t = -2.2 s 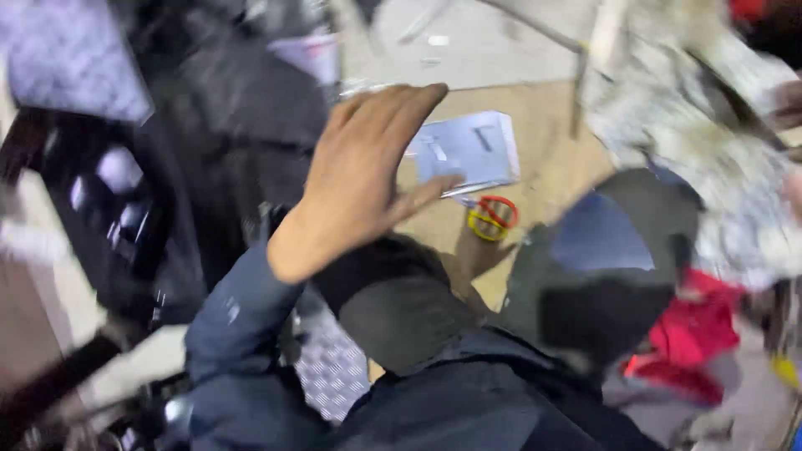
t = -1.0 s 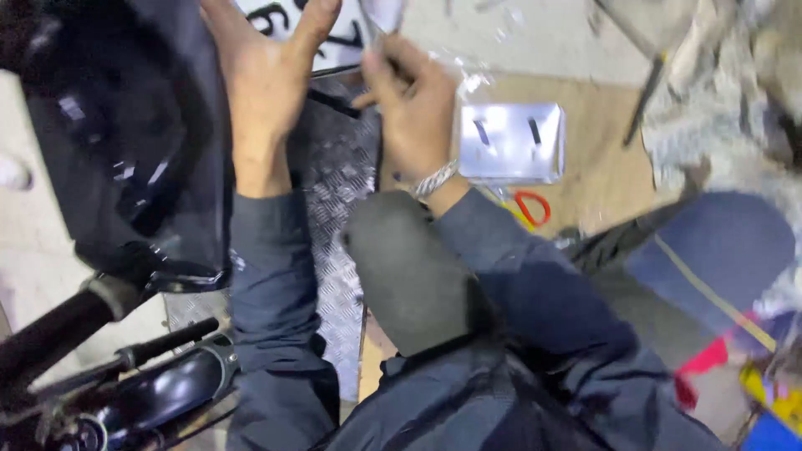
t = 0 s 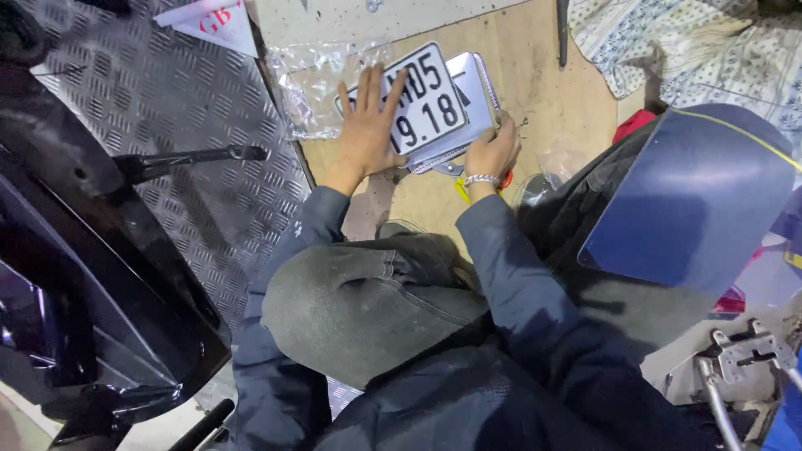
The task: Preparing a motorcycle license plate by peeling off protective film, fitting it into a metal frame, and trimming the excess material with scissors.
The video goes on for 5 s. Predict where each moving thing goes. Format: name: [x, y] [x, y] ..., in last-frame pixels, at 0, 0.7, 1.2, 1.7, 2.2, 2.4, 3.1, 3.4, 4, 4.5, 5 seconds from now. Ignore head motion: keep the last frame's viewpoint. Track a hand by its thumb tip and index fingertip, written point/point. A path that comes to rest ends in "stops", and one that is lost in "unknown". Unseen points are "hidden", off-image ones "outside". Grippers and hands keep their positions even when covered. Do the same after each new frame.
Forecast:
white license plate: [403, 103] [346, 92] [359, 96] [356, 101] [350, 112] [352, 113] [345, 108] [352, 113] [353, 125] [340, 124] [348, 108]
metal backing plate: [451, 110] [434, 99] [370, 89] hidden hidden hidden hidden hidden hidden hidden hidden
left hand: [412, 162]/[402, 69] [365, 160]/[325, 61] [368, 172]/[353, 61] [371, 170]/[350, 61] [256, 112]/[265, 107] [259, 116]/[272, 114] [243, 104]/[268, 100] [247, 111]/[266, 147] [252, 141]/[273, 114] [238, 125]/[261, 152] [272, 134]/[263, 117]
right hand: [494, 131]/[497, 111] [491, 102]/[491, 97] [441, 93]/[437, 87] [431, 96]/[429, 85] [432, 92]/[424, 88] [427, 90]/[415, 90] [414, 95]/[411, 89] [416, 96]/[409, 85] [418, 99]/[403, 85] [409, 99]/[399, 93] [423, 90]/[408, 88]

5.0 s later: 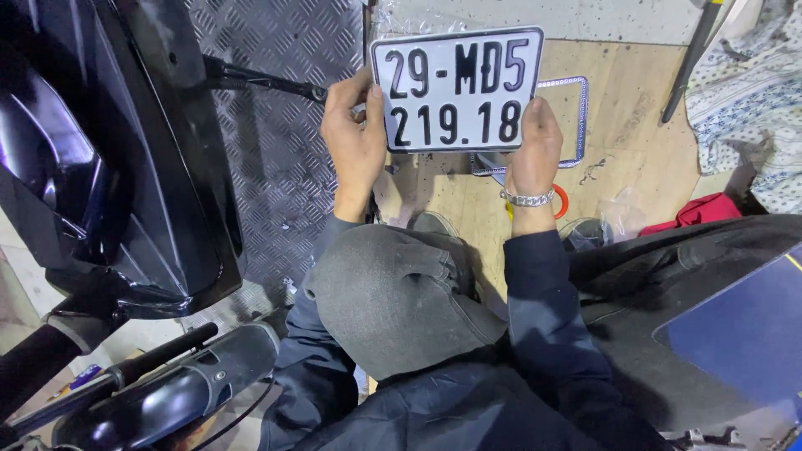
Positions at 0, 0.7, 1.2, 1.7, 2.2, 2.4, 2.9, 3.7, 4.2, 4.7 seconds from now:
white license plate: [456, 90] [452, 101] [371, 102] [384, 117] [395, 96] [384, 97] [347, 94] [431, 130] [435, 190] [474, 219]
red and yellow handled scissors: [546, 200] [546, 200] [546, 200] [546, 200] [546, 200] [546, 200] [546, 200] [530, 195] [552, 252] [610, 189]
clear plastic cover sheet: [742, 332] [742, 332] [742, 332] [742, 332] [742, 332] [750, 314] hidden hidden hidden hidden
left hand: [375, 89]/[370, 68] [377, 85]/[368, 54] [295, 92]/[295, 85] [305, 95]/[308, 90] [312, 67]/[318, 60] [298, 72]/[304, 63] [265, 101]/[267, 87] [360, 107]/[361, 99] [417, 124]/[415, 107] [457, 145]/[420, 87]
right hand: [537, 99]/[517, 91] [531, 102]/[511, 98] [544, 116]/[544, 117] [530, 130]/[551, 129] [661, 418]/outside [701, 378]/outside [574, 155]/[619, 82] [538, 212]/[536, 194] [579, 285]/[553, 236] [529, 209]/[559, 169]

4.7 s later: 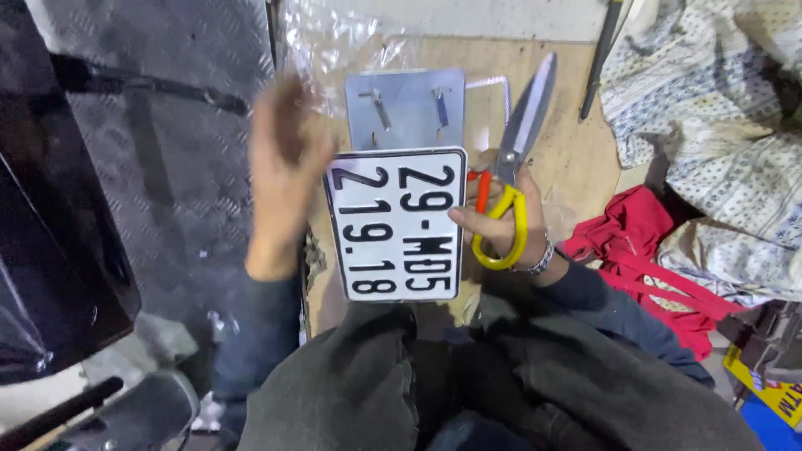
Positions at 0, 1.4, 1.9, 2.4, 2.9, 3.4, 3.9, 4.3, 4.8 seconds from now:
white license plate: [396, 225] [463, 216] [524, 215] [559, 204] [552, 194] [581, 186] [584, 185] [590, 177] [587, 170]
red and yellow handled scissors: [508, 169] [558, 220] [621, 225] [610, 241] [616, 249] [622, 251] [624, 258] [627, 260] [614, 271]
left hand: [347, 136]/[306, 75] [436, 176]/[437, 172] [512, 167]/[510, 169] [554, 156]/[551, 157] [549, 158]/[541, 157] [594, 151]/[579, 152] [597, 152]/[584, 154] [611, 152]/[596, 151] [615, 150]/[601, 147]
right hand: [453, 210]/[479, 164] [528, 216]/[522, 220] [592, 218]/[580, 202] [596, 243]/[589, 218] [607, 247]/[597, 243] [615, 243]/[603, 250] [618, 247]/[605, 251] [619, 243]/[610, 252] [597, 272]/[606, 269]

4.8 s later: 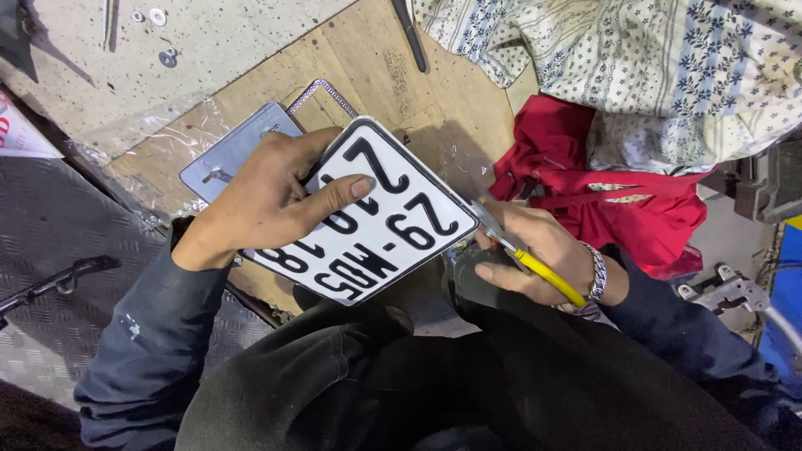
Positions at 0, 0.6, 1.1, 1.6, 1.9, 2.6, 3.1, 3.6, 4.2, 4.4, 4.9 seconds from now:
white license plate: [363, 215] [367, 212] [363, 210] [359, 220] [355, 219] [447, 192] [443, 200] [415, 199] [391, 195] [381, 197] [373, 200]
red and yellow handled scissors: [505, 243] [503, 239] [497, 235] [489, 242] [485, 241] [531, 238] [518, 248] [502, 244] [488, 230] [488, 232] [479, 232]
left hand: [376, 182]/[372, 174] [372, 186]/[386, 161] [372, 185]/[383, 160] [368, 194]/[380, 181] [366, 193]/[381, 177] [475, 163]/[449, 155] [470, 181]/[450, 171] [436, 178]/[427, 170] [420, 180]/[405, 167] [413, 181]/[391, 166] [403, 184]/[375, 170]
right hand: [478, 264]/[489, 253] [473, 246]/[478, 237] [467, 242]/[472, 237] [459, 246]/[467, 243] [455, 247]/[453, 237] [500, 240]/[506, 237] [484, 251]/[486, 239] [469, 250]/[472, 248] [459, 259]/[454, 225] [467, 275]/[452, 207] [469, 273]/[453, 221]

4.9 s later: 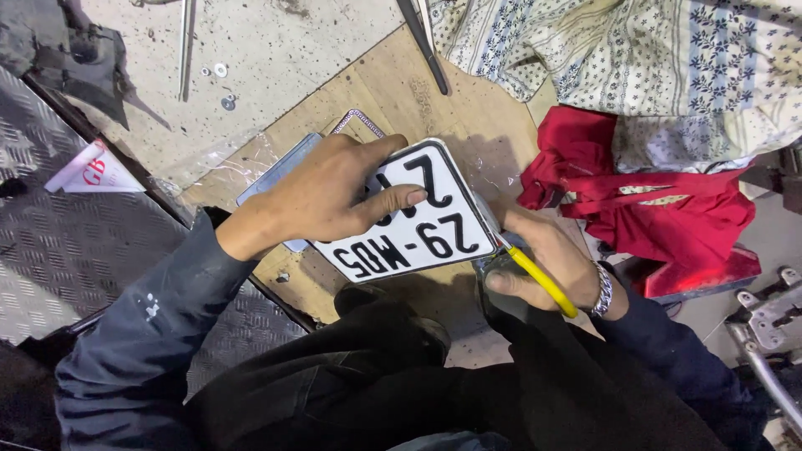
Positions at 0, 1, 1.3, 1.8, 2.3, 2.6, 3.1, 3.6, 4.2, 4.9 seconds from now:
white license plate: [399, 212] [410, 215] [407, 216] [410, 214] [395, 221] [389, 228] [400, 225] [403, 223] [394, 232] [465, 209]
red and yellow handled scissors: [503, 239] [505, 240] [504, 241] [505, 244] [498, 242] [491, 243] [496, 241] [497, 238] [490, 238] [549, 227]
left hand: [424, 196]/[400, 185] [432, 194]/[416, 185] [433, 195]/[417, 184] [433, 194]/[414, 184] [426, 205]/[411, 192] [423, 210]/[409, 199] [422, 209]/[419, 190] [428, 208]/[410, 197] [431, 217]/[419, 206] [510, 201]/[489, 190]
right hand: [495, 278]/[478, 230] [470, 240]/[471, 261] [473, 237]/[478, 258] [482, 237]/[482, 268] [465, 251]/[455, 252] [453, 256]/[446, 248] [464, 253]/[443, 224] [465, 229]/[454, 249] [443, 256]/[445, 247] [520, 219]/[509, 233]

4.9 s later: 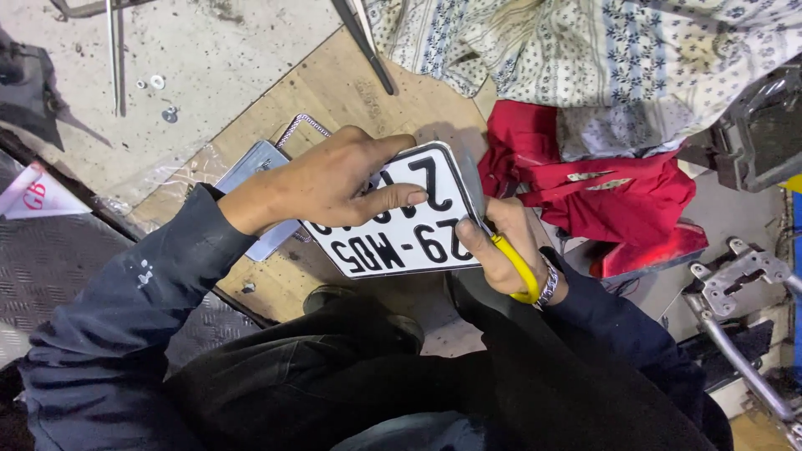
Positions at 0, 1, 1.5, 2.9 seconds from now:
white license plate: [396, 213] [393, 219] [388, 225] [374, 237]
red and yellow handled scissors: [485, 223] [478, 218] [470, 209] [459, 212]
left hand: [437, 203]/[419, 192] [425, 205]/[417, 187] [427, 210]/[417, 191] [395, 220]/[412, 196]
right hand: [455, 217]/[450, 231] [457, 216]/[451, 230] [436, 226]/[420, 216] [430, 245]/[412, 208]

